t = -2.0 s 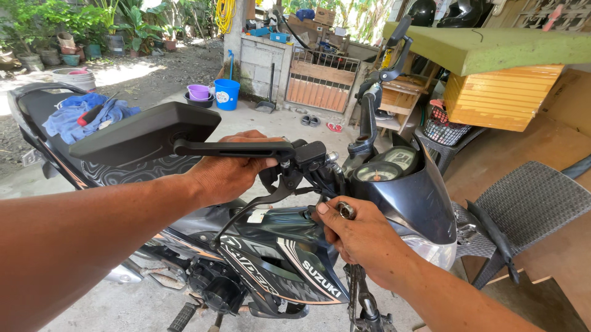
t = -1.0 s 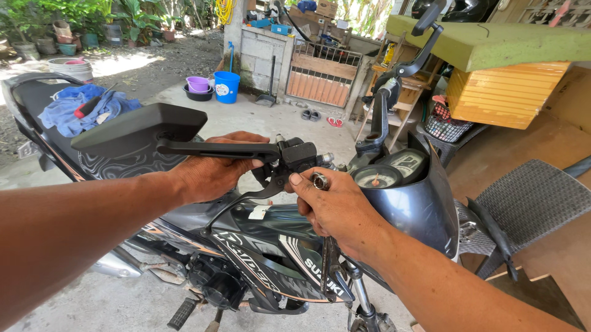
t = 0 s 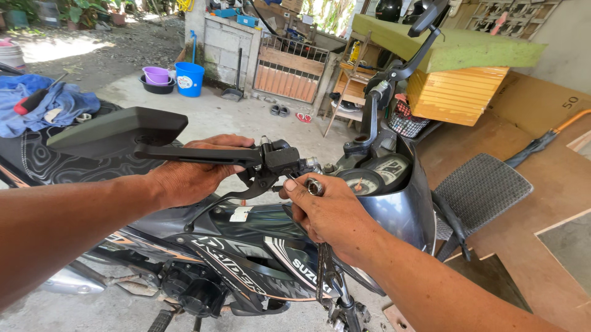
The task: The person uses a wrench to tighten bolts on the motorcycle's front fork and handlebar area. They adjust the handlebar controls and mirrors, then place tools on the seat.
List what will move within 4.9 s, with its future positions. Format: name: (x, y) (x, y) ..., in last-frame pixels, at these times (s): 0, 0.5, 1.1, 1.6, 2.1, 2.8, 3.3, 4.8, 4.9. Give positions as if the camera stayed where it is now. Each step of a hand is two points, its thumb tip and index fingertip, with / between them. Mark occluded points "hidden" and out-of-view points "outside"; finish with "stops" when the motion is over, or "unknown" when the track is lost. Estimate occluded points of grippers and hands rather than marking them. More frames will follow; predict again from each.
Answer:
bunch of metal wrenches: (321, 249) (312, 251) (282, 264) (170, 239) (62, 163) (125, 128) (151, 130) (152, 135) (149, 135)
left hand: (242, 168)/(251, 149) (245, 169)/(254, 156) (216, 215)/(216, 186) (182, 258)/(189, 279) (71, 180)/(89, 192) (131, 146)/(127, 154) (146, 148)/(146, 147) (157, 147)/(154, 145) (167, 143)/(168, 136)
right hand: (288, 182)/(283, 200) (279, 186)/(278, 204) (258, 193)/(253, 212) (148, 173)/(141, 200) (100, 184)/(100, 190) (88, 52)/(104, 89) (135, 102)/(154, 125) (157, 96)/(175, 116) (154, 95)/(174, 115)

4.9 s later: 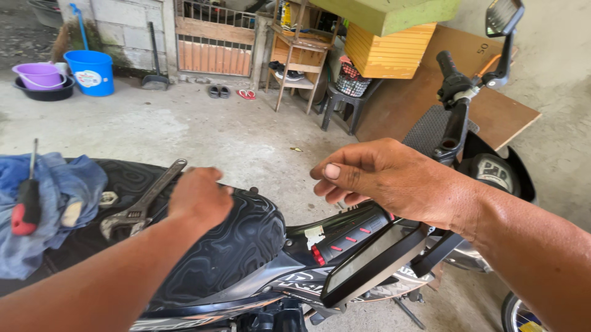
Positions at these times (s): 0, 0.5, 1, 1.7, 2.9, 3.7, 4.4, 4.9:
motorcycle handlebar with mirrors: (443, 161) (443, 161) (443, 161) (443, 161) (443, 161) (432, 174) (431, 172) (425, 168)
left hand: (228, 189)/(219, 179) (271, 194)/(266, 186) (325, 176)/(342, 175) (407, 200)/(392, 208) (399, 161)/(379, 170) (410, 192)/(402, 196) (410, 192)/(403, 195) (392, 180)/(371, 198)
right hand: (327, 167)/(312, 175) (336, 158)/(323, 169) (346, 154)/(330, 175) (432, 156)/(416, 165) (466, 123)/(455, 119) (442, 152)/(428, 156) (441, 168)/(426, 169) (445, 169)/(431, 169)

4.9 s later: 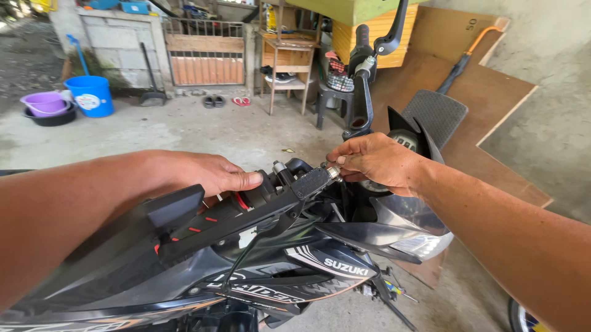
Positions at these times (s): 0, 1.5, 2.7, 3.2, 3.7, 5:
motorcycle handlebar with mirrors: (337, 161) (360, 137) (365, 155) (360, 155) (365, 160) (376, 155)
left hand: (264, 180)/(260, 201) (340, 136)/(332, 173) (419, 81)/(425, 129) (437, 79)/(442, 133) (449, 91)/(465, 131) (487, 89)/(506, 82)
right hand: (339, 161)/(329, 162) (401, 126)/(385, 117) (465, 90)/(447, 94) (492, 83)/(470, 90) (500, 77)/(488, 82) (503, 101)/(504, 104)

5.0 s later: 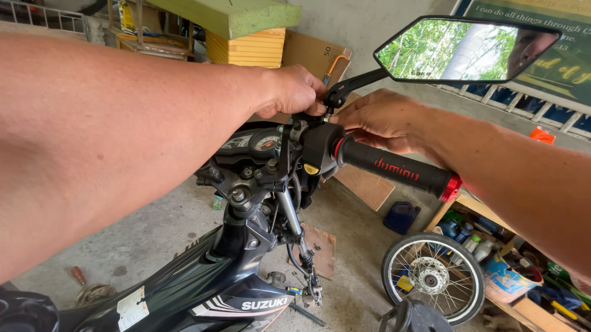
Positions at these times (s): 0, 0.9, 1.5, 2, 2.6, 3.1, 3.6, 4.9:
motorcycle handlebar with mirrors: (245, 175) (248, 178) (240, 181) (241, 183) (242, 184) (243, 180) (230, 180) (230, 180)
left hand: (323, 111)/(335, 105) (318, 107)/(321, 113) (312, 110)/(316, 112) (310, 110)/(313, 112) (293, 106)/(290, 109) outside outside (263, 128)/(261, 135)
right hand: (333, 121)/(335, 123) (319, 121)/(328, 128) (316, 125)/(327, 131) (319, 126)/(319, 128) (311, 128)/(324, 137) (317, 124)/(328, 131) (271, 146)/(279, 144) (300, 115)/(296, 121)

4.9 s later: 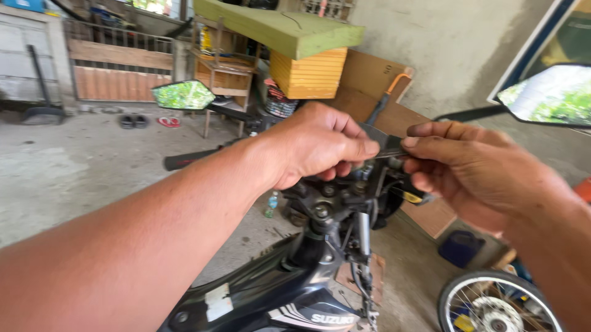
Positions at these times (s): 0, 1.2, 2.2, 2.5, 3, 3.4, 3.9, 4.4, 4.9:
single combination wrench: (392, 153) (443, 154) (460, 135) (459, 134) (453, 136) (433, 125) (432, 128) (427, 129) (425, 127)
motorcycle handlebar with mirrors: (325, 194) (338, 198) stops
left hand: (374, 148)/(368, 153) (414, 134)/(412, 138) (433, 139)/(429, 133) (439, 136)/(430, 135) (435, 137)/(420, 143) (411, 133)/(398, 141) (411, 136)/(398, 146) (407, 140)/(395, 149) (407, 143)/(394, 150)
right hand: (412, 137)/(404, 142) (468, 159)/(466, 162) (503, 129)/(480, 137) (517, 130)/(495, 137) (484, 137)/(464, 139) (451, 155)/(451, 156) (443, 152)/(450, 157) (437, 148)/(443, 150) (434, 143)/(441, 145)

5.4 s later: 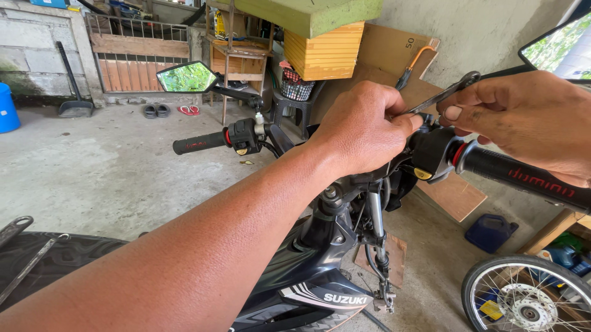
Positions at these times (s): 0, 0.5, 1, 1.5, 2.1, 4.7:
single combination wrench: (436, 98) (440, 99) (419, 99) (421, 119) (221, 205) hidden
left hand: (420, 121)/(404, 128) (421, 125)/(406, 130) (398, 120)/(393, 124) (411, 132)/(404, 137) (220, 219)/(216, 214) (226, 265)/(222, 257)
right hand: (449, 112)/(450, 114) (451, 117)/(449, 121) (479, 127)/(474, 129) (506, 126)/(504, 123) (469, 119)/(465, 116) (386, 275)/(371, 259)

